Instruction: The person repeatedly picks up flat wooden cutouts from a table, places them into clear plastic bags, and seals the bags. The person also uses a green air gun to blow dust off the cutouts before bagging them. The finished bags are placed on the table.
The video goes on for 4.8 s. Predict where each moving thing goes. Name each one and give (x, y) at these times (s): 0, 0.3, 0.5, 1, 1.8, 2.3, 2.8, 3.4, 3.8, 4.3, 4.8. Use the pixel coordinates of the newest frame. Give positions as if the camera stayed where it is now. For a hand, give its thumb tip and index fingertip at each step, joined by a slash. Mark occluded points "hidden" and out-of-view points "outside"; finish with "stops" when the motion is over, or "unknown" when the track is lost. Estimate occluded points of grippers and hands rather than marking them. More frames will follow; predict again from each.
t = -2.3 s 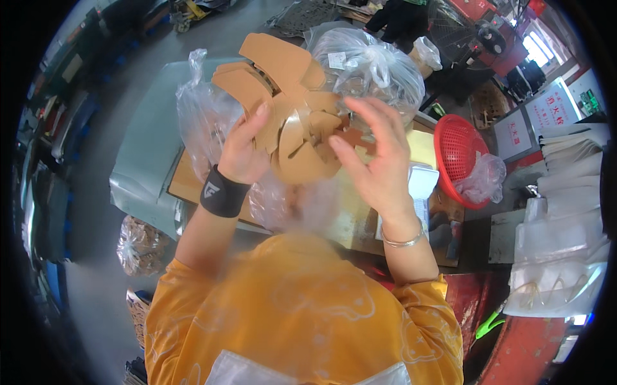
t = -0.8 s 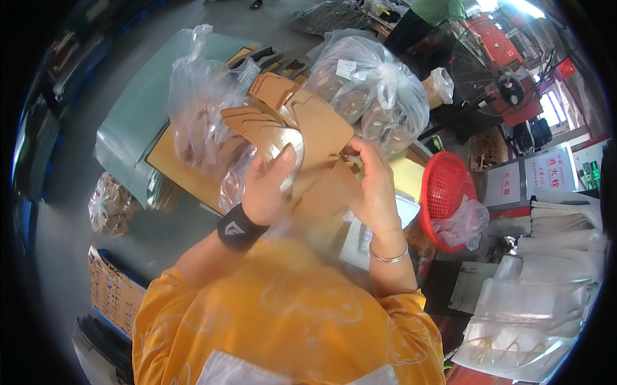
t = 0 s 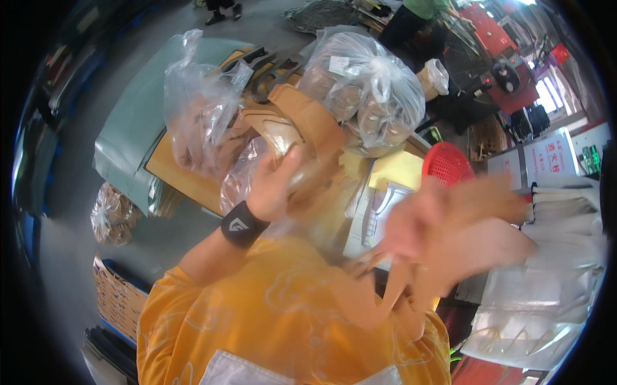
stack of tan flat cutouts: (304, 144) (295, 167) (295, 144) (293, 162) (313, 179) (365, 201) (389, 198) (297, 229) (320, 207) (286, 192) (290, 196)
small bunch of tan flat cutouts: (448, 241) (425, 154) (418, 192) (435, 158) hidden hidden hidden hidden hidden hidden hidden
open clear plastic bag of cutouts: (245, 175) (245, 175) (245, 175) (245, 175) (245, 175) (245, 175) (245, 175) (269, 177) (276, 183) stops
left hand: (294, 151)/(306, 143) (287, 164)/(298, 162) (286, 150)/(297, 151) (288, 163)/(297, 164) (309, 186)/(316, 168) (340, 210)/(353, 183) (326, 216)/(324, 178) (298, 220)/(294, 218) (244, 188)/(246, 183) (270, 204)/(290, 212) (323, 255)/(320, 250)
right hand: (444, 208)/(411, 208) (434, 154)/(423, 137) (434, 203)/(421, 159) (436, 162)/(424, 146) (317, 189)/(319, 158) (340, 211)/(343, 162) (406, 195)/(402, 169) (297, 210)/(288, 217) (323, 186)/(315, 189) (297, 164)/(293, 163) (296, 171)/(295, 166)

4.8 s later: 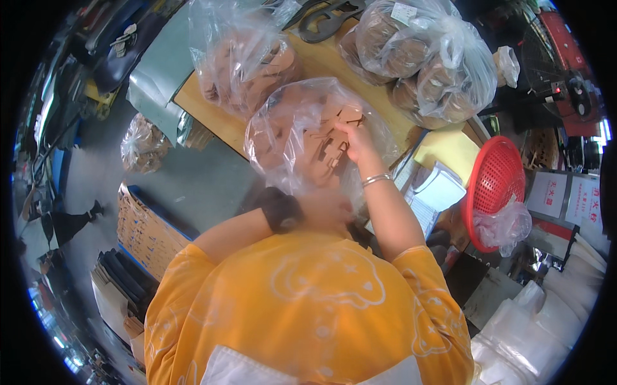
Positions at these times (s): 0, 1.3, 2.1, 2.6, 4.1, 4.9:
stack of tan flat cutouts: (324, 149) (329, 134) (326, 137) (327, 136) hidden hidden
open clear plastic bag of cutouts: (304, 135) (346, 152) stops
stack of tan flat cutouts: hidden hidden hidden hidden (352, 364) (366, 361)
green air gun: (430, 370) (430, 370) (430, 370) (430, 370) (430, 370) outside
left hand: (343, 224)/(342, 217) (322, 145)/(320, 146) (322, 148)/(319, 138) (320, 142)/(320, 138) (374, 372)/(385, 364) (376, 366)/(381, 360)
right hand: (336, 123)/(336, 117) (317, 177)/(322, 166) (325, 160)/(322, 159) (330, 147)/(329, 152) outside outside

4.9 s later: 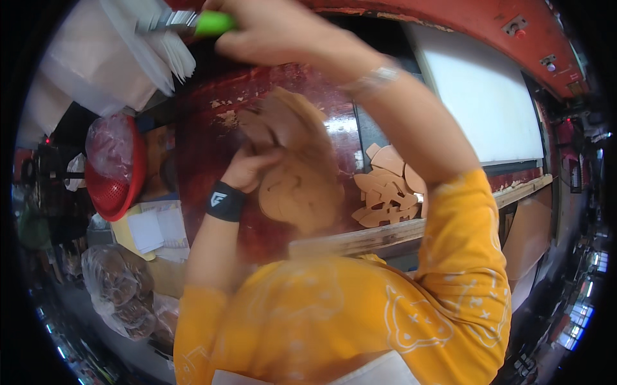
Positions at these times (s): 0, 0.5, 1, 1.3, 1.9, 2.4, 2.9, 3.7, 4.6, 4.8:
stack of tan flat cutouts: (291, 162) (272, 149) (265, 146) (274, 125) (277, 209) (242, 172) (259, 189) (223, 170) (210, 187) (228, 194)
green air gun: (220, 23) (439, 131) (454, 104) (430, 107) (326, 44) (326, 44) (309, 38) (386, 109) (400, 69) (359, 71)
left hand: (280, 151)/(284, 130) (248, 132)/(276, 116) (253, 119)/(278, 106) (256, 114)/(264, 95) (274, 201)/(272, 170) (212, 207)/(250, 181) (238, 193)/(253, 174) (200, 188)/(214, 162) (192, 190)/(212, 170) (217, 194)/(228, 182)
right hand: (225, 45)/(217, 19) (480, 153)/(431, 75) (548, 117)/(505, 38) (413, 115)/(399, 69) (298, 205)/(282, 193) (279, 205)/(263, 185) (283, 62)/(279, 32) (272, 18)/(208, 14) unknown

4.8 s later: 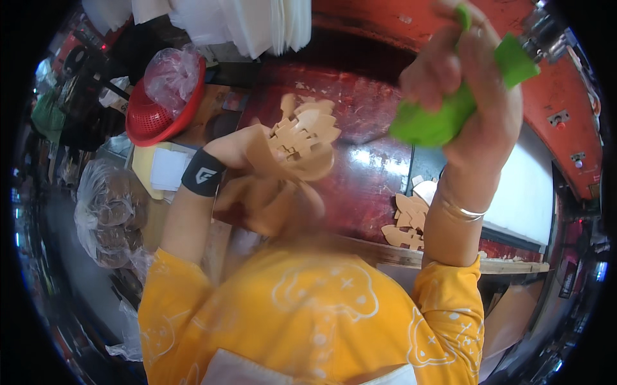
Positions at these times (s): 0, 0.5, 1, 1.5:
stack of tan flat cutouts: (284, 164) (255, 164) (275, 192) (303, 171)
green air gun: (453, 106) (322, 54) stops
left hand: (277, 158)/(287, 154) (268, 149)/(264, 135) (259, 102)/(257, 103) (279, 183)/(276, 171)
right hand: (509, 62)/outside (312, 96)/(333, 13) (295, 192)/(285, 183) (314, 172)/(312, 165)

